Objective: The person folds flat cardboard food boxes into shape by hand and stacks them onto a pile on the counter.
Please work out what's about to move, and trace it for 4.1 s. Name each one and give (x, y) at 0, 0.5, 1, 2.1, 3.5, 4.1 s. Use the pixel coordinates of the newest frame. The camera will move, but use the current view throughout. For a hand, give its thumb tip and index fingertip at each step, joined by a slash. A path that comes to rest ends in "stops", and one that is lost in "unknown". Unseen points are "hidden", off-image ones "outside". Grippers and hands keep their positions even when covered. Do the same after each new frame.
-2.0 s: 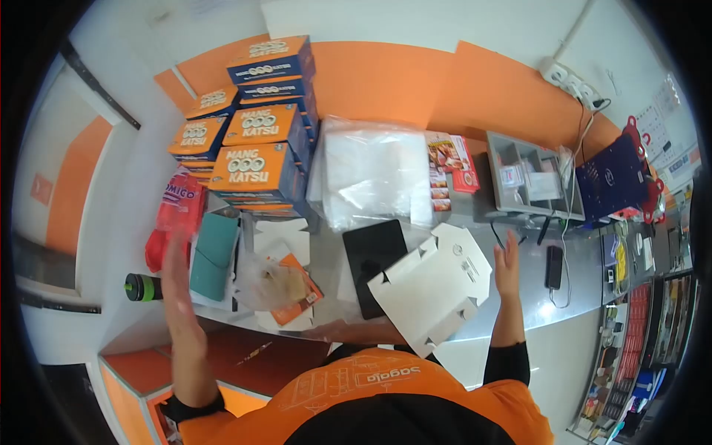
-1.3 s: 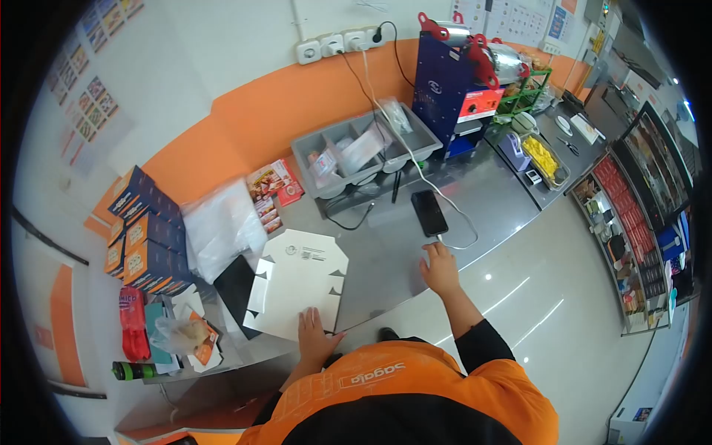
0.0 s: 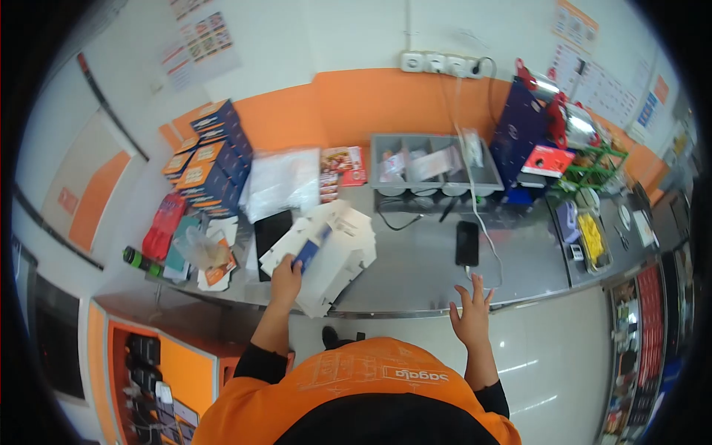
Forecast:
orange and blue cardboard food box: (311, 247) (283, 216) (294, 234) (271, 214) (349, 255) (375, 281)
left hand: (303, 266)/(299, 265) (277, 238)/(279, 234) (277, 239)/(278, 225) (273, 230)/(264, 209) (350, 246)/(360, 252) (374, 262)/(381, 265)
right hand: (455, 306)/(459, 288) (364, 298)/(362, 265) (305, 260)/(287, 241) (271, 238)/(258, 218) (359, 237)/(351, 226) (376, 253)/(371, 240)

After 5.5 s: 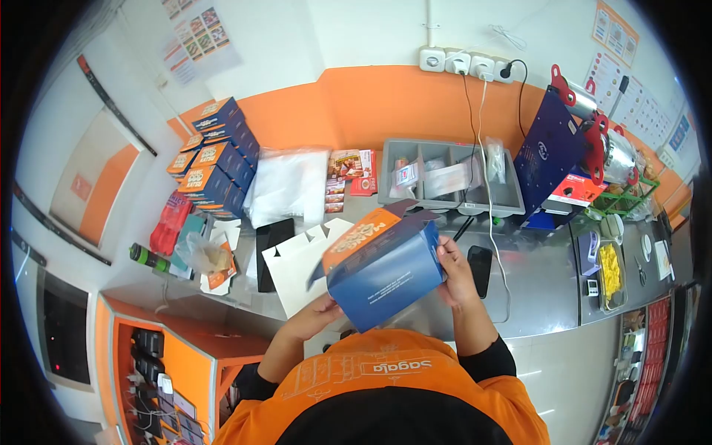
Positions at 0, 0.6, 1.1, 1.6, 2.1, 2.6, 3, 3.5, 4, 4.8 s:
orange and blue cardboard food box: (380, 265) (366, 306) (379, 305) (382, 308) (388, 309) (379, 316) (361, 265) (351, 279) (342, 266) (337, 276)
left hand: (345, 314)/(352, 295) (357, 319)/(353, 317) (377, 310)/(377, 317) (377, 312)/(373, 315) (382, 315)/(376, 315) (375, 319)/(372, 317) (354, 268)/(363, 261) (354, 271)/(350, 251) (362, 279)/(362, 263) (369, 289)/(366, 268)
right hand: (437, 250)/(427, 244) (388, 291)/(379, 263) (391, 293)/(382, 276) (388, 296)/(389, 287) (396, 294)/(393, 289) (385, 303)/(382, 299) (367, 312)/(365, 288) (374, 310)/(376, 288) (380, 297)/(372, 281) (382, 298)/(373, 285)

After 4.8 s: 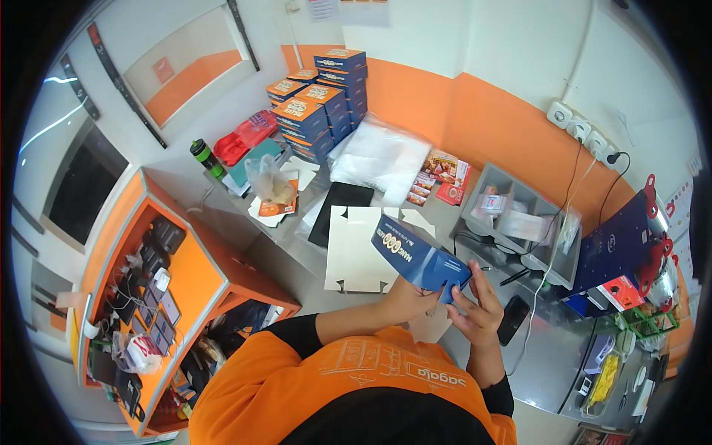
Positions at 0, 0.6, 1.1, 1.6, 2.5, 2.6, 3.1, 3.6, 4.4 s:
orange and blue cardboard food box: (421, 265) (456, 271) (491, 318) (485, 333) (450, 356) (434, 361) (393, 364) (386, 375) (439, 340)
left hand: (444, 290)/(451, 270) (432, 293)/(454, 264) (436, 317)/(442, 319) (441, 340)/(452, 331) (411, 311)/(433, 312) (398, 315)/(423, 320) (314, 297)/(370, 319) (313, 315)/(369, 332) (372, 339)/(389, 337)
right hand: (448, 303)/(452, 288) (487, 278)/(509, 261) (521, 292)/(514, 283) (513, 332)/(495, 320) (429, 423)/(441, 391) (405, 428)/(421, 396) (364, 427)/(368, 398) (345, 438)/(359, 420) (448, 406)/(468, 399)

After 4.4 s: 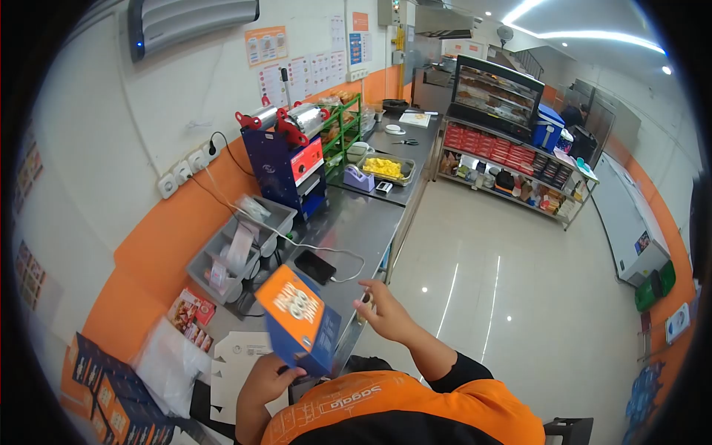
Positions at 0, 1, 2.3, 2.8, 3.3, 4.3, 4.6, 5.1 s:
orange and blue cardboard food box: (298, 320) (309, 354) (301, 332) (310, 348) (311, 353) (297, 323) (297, 319) (314, 346)
left hand: (302, 374)/(301, 362) (303, 349)/(289, 331) (281, 348)/(282, 339) (290, 353)/(292, 344) (297, 349)/(287, 321) (280, 320)/(283, 310) (247, 327)/(234, 313) (277, 349)/(277, 341)
right hand: (356, 305)/(354, 290) (314, 344)/(307, 332) (325, 313)/(324, 302) (320, 324)/(311, 302) (322, 341)/(321, 327) (313, 347)/(311, 308) (330, 315)/(329, 287) (334, 327)/(330, 321)

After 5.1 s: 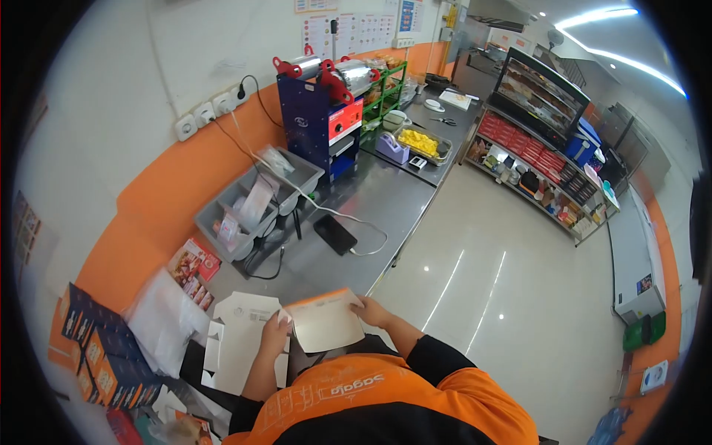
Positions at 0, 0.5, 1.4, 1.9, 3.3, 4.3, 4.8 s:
orange and blue cardboard food box: (324, 322) (324, 328) (327, 323) (321, 314) (311, 310) (314, 317) (318, 319)
left hand: (283, 320)/(284, 311) (294, 334)/(296, 321) (288, 343)/(297, 322) (303, 327)/(295, 315) (286, 311)/(277, 302) (290, 317)/(293, 319) (292, 323)/(276, 310)
right hand: (349, 305)/(344, 297) (353, 324)/(346, 306) (365, 309)/(344, 299) (342, 306)/(345, 289) (336, 295)/(341, 267) (333, 303)/(338, 282) (337, 306)/(339, 288)

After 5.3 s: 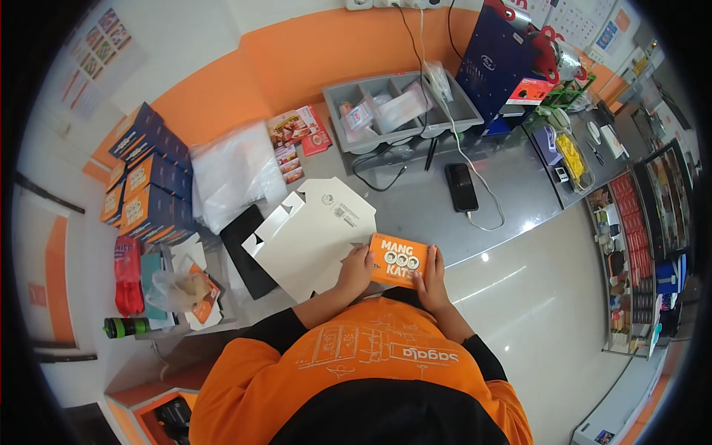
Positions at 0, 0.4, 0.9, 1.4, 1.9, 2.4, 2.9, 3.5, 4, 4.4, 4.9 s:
orange and blue cardboard food box: (398, 261) (399, 262) (402, 257) (400, 258) (400, 263) (390, 254) (317, 288) (208, 349) (193, 366) (174, 407) (192, 407)
left hand: (372, 255)/(370, 242) (380, 271)/(380, 245) (386, 275)/(397, 253) (381, 279)/(396, 261) (380, 277)/(390, 263) (388, 264)/(376, 236) (310, 302)/(280, 287) (225, 384)/(180, 381) (196, 392)/(154, 383) (184, 418)/(152, 392) (196, 423)/(175, 382)
right hand: (416, 272)/(433, 248) (408, 286)/(421, 251) (416, 280)/(413, 259) (416, 282)/(412, 262) (409, 292)/(401, 273) (405, 271)/(404, 234) (344, 289)/(313, 243) (227, 309)/(205, 265) (231, 354)/(212, 308) (231, 381)/(199, 365) (206, 415)/(184, 406)

